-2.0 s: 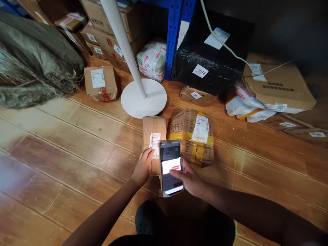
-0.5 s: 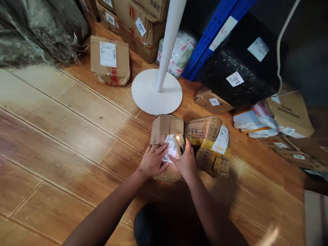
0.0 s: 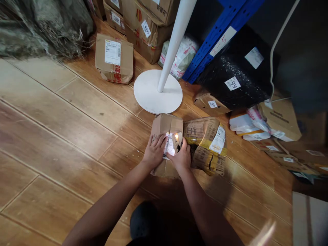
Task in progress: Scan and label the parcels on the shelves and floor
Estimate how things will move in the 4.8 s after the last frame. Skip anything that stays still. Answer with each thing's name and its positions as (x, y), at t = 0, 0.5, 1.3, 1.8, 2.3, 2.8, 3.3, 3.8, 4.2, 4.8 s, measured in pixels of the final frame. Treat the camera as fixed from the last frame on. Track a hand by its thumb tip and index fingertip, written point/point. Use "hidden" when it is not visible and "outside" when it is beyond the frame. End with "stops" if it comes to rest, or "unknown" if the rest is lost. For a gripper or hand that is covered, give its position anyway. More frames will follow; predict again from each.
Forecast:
smartphone: (177, 142) (178, 143) (173, 144) (171, 143) (172, 142) (173, 141) (181, 138) (166, 159) (167, 158) (168, 162)
plain brown cardboard parcel with white label: (167, 145) (166, 146) (161, 151) (159, 152) (161, 152) (158, 152) (157, 152) (153, 150) (153, 151) (153, 145)
left hand: (165, 148)/(168, 138) (169, 135)/(167, 133) (159, 142)/(158, 143) (156, 144)/(156, 144) (157, 143)/(158, 143) (155, 145)/(153, 144) (152, 147)/(151, 145) (150, 149)/(150, 142) (152, 145)/(152, 140) (154, 152)/(156, 137)
right hand: (168, 152)/(184, 138) (168, 153)/(184, 139) (167, 158)/(177, 138) (164, 156)/(174, 138) (166, 155)/(174, 137) (163, 153)/(176, 138) (174, 148)/(183, 135) (162, 158)/(164, 152) (164, 156)/(165, 150) (168, 159)/(164, 153)

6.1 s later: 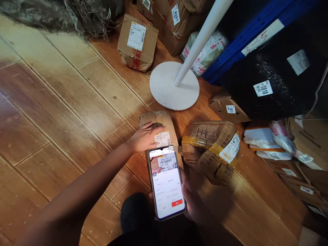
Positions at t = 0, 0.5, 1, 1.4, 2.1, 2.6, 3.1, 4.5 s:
smartphone: (167, 182) (168, 183) (172, 179) (174, 180) (173, 183) (173, 183) (175, 187) (176, 186)
right hand: (184, 184)/(168, 166) (186, 185)/(169, 167) (180, 212)/(170, 168) (175, 215)/(172, 169) (176, 223)/(171, 171) (175, 217)/(173, 171) (176, 226)/(174, 172) (178, 226)/(175, 172)

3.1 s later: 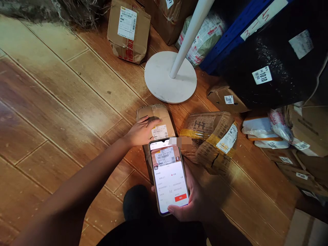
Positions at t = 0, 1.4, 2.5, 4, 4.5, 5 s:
smartphone: (170, 177) (171, 177) (193, 167) hidden hidden hidden
left hand: (157, 139)/(161, 121) (157, 139)/(162, 121) (157, 140)/(150, 121) unknown
right hand: (170, 213)/(169, 163) (172, 212)/(169, 163) (216, 195)/(193, 153) unknown

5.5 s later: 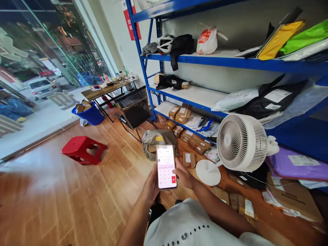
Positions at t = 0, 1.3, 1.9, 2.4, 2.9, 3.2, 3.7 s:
smartphone: (166, 167) (138, 136) (141, 135) (165, 152) (184, 154) (186, 158) (188, 156)
left hand: (157, 166)/(161, 158) (133, 139)/(140, 133) (131, 140)/(142, 132) (158, 146)/(161, 148) unknown
right hand: (173, 170)/(167, 161) (133, 144)/(140, 130) (137, 139)/(145, 129) (168, 149)/(165, 148) (187, 153)/(183, 154) (189, 157)/(186, 157) (190, 155)/(188, 155)

